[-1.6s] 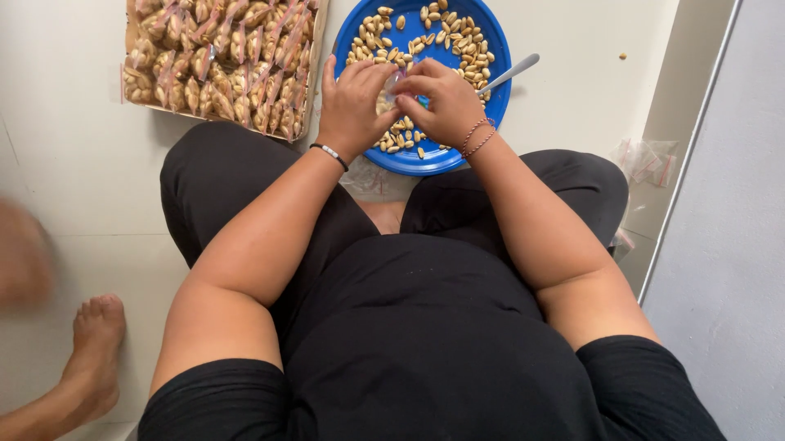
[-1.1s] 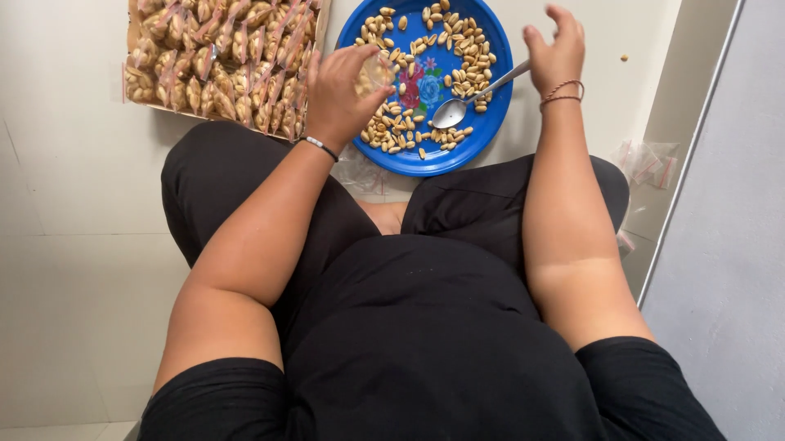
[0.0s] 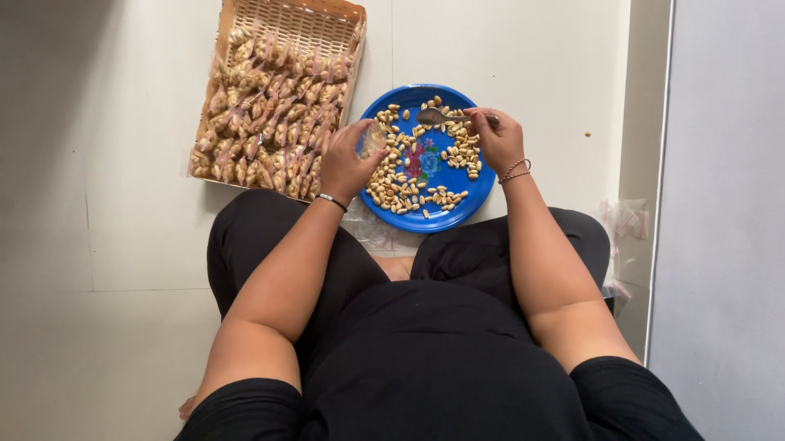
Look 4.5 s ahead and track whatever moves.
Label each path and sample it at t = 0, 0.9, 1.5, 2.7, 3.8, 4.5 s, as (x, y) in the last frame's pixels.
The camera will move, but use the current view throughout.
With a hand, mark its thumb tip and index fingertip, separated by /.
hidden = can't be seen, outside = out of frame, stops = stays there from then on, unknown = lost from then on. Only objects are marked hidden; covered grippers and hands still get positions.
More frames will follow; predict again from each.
metal spoon: (455, 119) (444, 125) (449, 139) (458, 131) (448, 146) (453, 174)
small clear plastic bag: (370, 141) (371, 140) (376, 140) (424, 143) (421, 145) (395, 141)
left hand: (389, 152)/(371, 120) (387, 153)/(374, 119) (390, 153)/(378, 118) (435, 152)/(424, 123) (441, 152)/(427, 117) (412, 153)/(398, 118)
right hand: (473, 110)/(465, 111) (473, 117)/(464, 120) (477, 112)/(466, 125) (459, 117)/(467, 124) (463, 136)/(464, 141) (471, 152)/(464, 163)

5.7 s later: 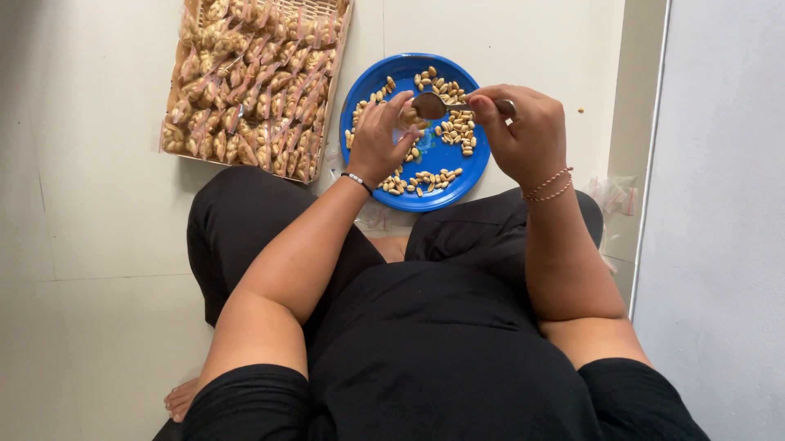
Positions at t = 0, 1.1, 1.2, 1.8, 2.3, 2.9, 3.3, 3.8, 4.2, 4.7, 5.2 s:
metal spoon: (457, 107) (453, 123) (444, 129) (463, 123) (452, 134) (451, 114) (442, 120) (457, 142) (458, 144) (440, 139) (440, 139)
small clear plastic bag: (411, 119) (405, 123) (403, 123) (383, 119) (384, 121) (396, 129) (395, 131) (373, 123) (379, 121) (405, 122) (424, 118)
left hand: (417, 129)/(409, 91) (421, 131)/(405, 89) (422, 132)/(407, 90) (397, 132)/(382, 91) (393, 134)/(383, 93) (402, 138)/(397, 100) (405, 137)/(399, 100) (373, 133)/(377, 87) (381, 135)/(380, 84) (400, 150)/(414, 82) (431, 140)/(424, 115)
right hand: (475, 93)/(473, 101) (477, 127)/(466, 123) (462, 131)/(454, 128) (489, 108)/(479, 117) (479, 108)/(463, 124) (476, 105)/(469, 106) (474, 103)/(464, 111) (483, 114)/(472, 130) (483, 130)/(502, 121) (408, 136)/(414, 133) (442, 110)/(440, 109)

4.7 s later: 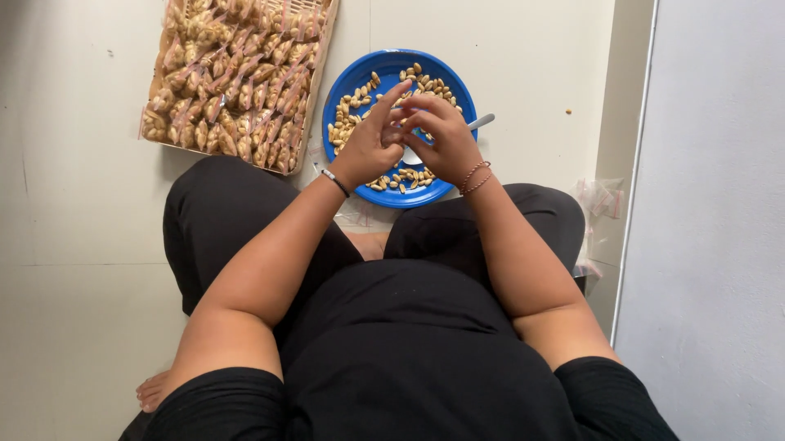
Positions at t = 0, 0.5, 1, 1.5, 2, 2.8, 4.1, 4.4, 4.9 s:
small clear plastic bag: (397, 124) (419, 118) (424, 119) (414, 117) (416, 121) (416, 113) (365, 64) outside outside
left hand: (393, 151)/(408, 84) (424, 142)/(417, 117) (427, 142)/(419, 115) (409, 114)/(412, 114) (414, 119)/(415, 117) (420, 119)/(413, 100) (371, 78)/(360, 53) outside (327, 9)/outside
right hand: (400, 137)/(406, 134) (435, 113)/(433, 112) (435, 109)/(434, 114) (431, 116)/(429, 119) (425, 118)/(422, 122) (409, 132)/(415, 126) (412, 141)/(410, 106) (412, 141)/(406, 123) (410, 140)/(404, 123)

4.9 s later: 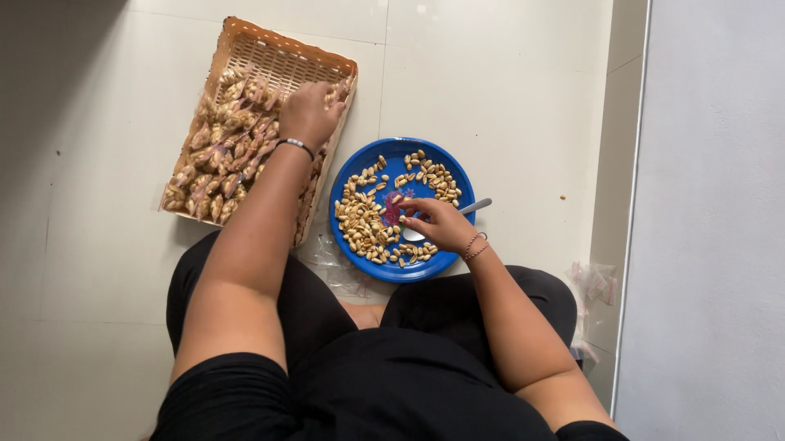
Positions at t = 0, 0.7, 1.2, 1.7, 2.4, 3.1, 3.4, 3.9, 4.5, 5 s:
small clear plastic bag: hidden hidden hidden hidden (384, 204) (386, 199) (377, 211) (372, 208) (370, 207) (366, 204)
left hand: (339, 109)/(329, 100) (330, 241)/(327, 244) (314, 230)/(313, 235) (319, 226)/(319, 233) (368, 204)/(370, 195) (378, 213)/(377, 215) (370, 219)/(367, 226) (370, 221)/(372, 199) (374, 218)/(376, 188) (366, 214)/(368, 185)
right hand: (406, 222)/(401, 205) (417, 233)/(413, 220) (418, 232)/(413, 220) (417, 230)/(413, 219) (407, 207)/(397, 200) (380, 215)/(384, 216) (384, 212)/(385, 213) (379, 223)/(375, 221) (380, 218)/(377, 217) (412, 197)/(411, 180)

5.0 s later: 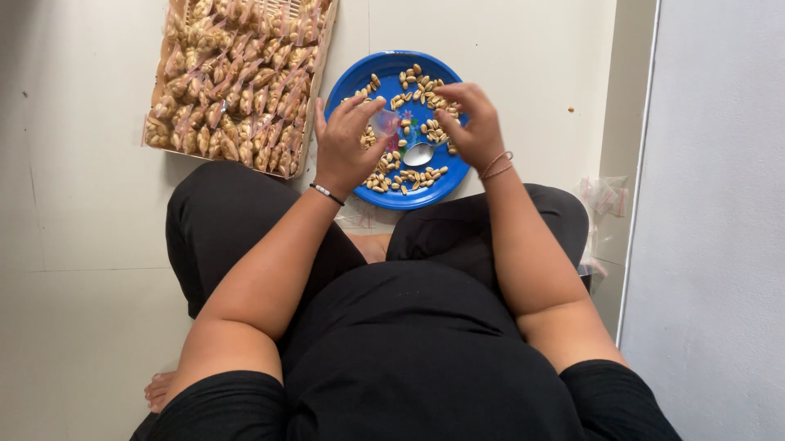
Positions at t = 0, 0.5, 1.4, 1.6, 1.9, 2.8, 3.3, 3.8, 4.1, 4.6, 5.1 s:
metal spoon: (444, 142) (454, 129) (414, 145) (409, 143) (438, 114) (440, 105) (444, 104) (428, 116) (424, 123) (429, 126) (436, 121)
small clear plastic bag: (384, 124) (363, 107) (359, 101) (358, 100) (358, 106) (368, 115) (372, 125) (385, 133) stops
left hand: (384, 136)/(385, 102) (371, 118)/(363, 87) (370, 115)/(359, 79) (368, 115)/(359, 81) (369, 118)/(360, 84) (374, 126)/(368, 96) (379, 133)/(374, 108) (391, 150)/(388, 113) (395, 149)/(389, 117) stops
right hand: (435, 112)/(434, 91) (485, 110)/(488, 108) (441, 108)/(435, 129) (447, 108)/(434, 124) (480, 89)/(462, 97) (492, 83)/(468, 90) (503, 77)/(479, 86) (470, 90)/(454, 101) (457, 102)/(442, 113) (454, 118)/(444, 124) (482, 111)/(462, 117)

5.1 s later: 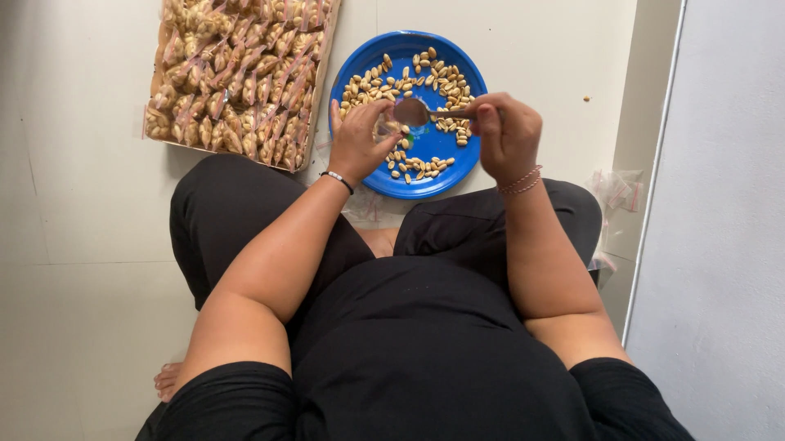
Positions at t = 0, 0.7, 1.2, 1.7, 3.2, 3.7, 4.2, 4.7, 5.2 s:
metal spoon: (442, 114) (416, 113) (464, 91) (430, 113) (497, 91) (433, 119) (456, 99) (430, 111) (414, 130)
small clear plastic bag: (388, 126) (376, 114) (373, 114) (385, 125) (381, 120) (379, 118) (372, 117) (380, 125) (380, 126)
left hand: (400, 138)/(392, 106) (388, 130)/(379, 88) (383, 124)/(375, 97) (391, 141)/(387, 108) (389, 132)/(385, 102) (386, 130)/(382, 98) (379, 128)/(375, 96) (386, 136)/(380, 100) (389, 136)/(381, 99)
right hand: (489, 105)/(469, 111) (459, 94)/(440, 99) (527, 68)/(499, 74) (465, 95)/(451, 103) (531, 70)/(518, 80) (470, 93)/(452, 103) (515, 73)/(489, 82) (480, 97)/(458, 103) (437, 148)/(426, 139)

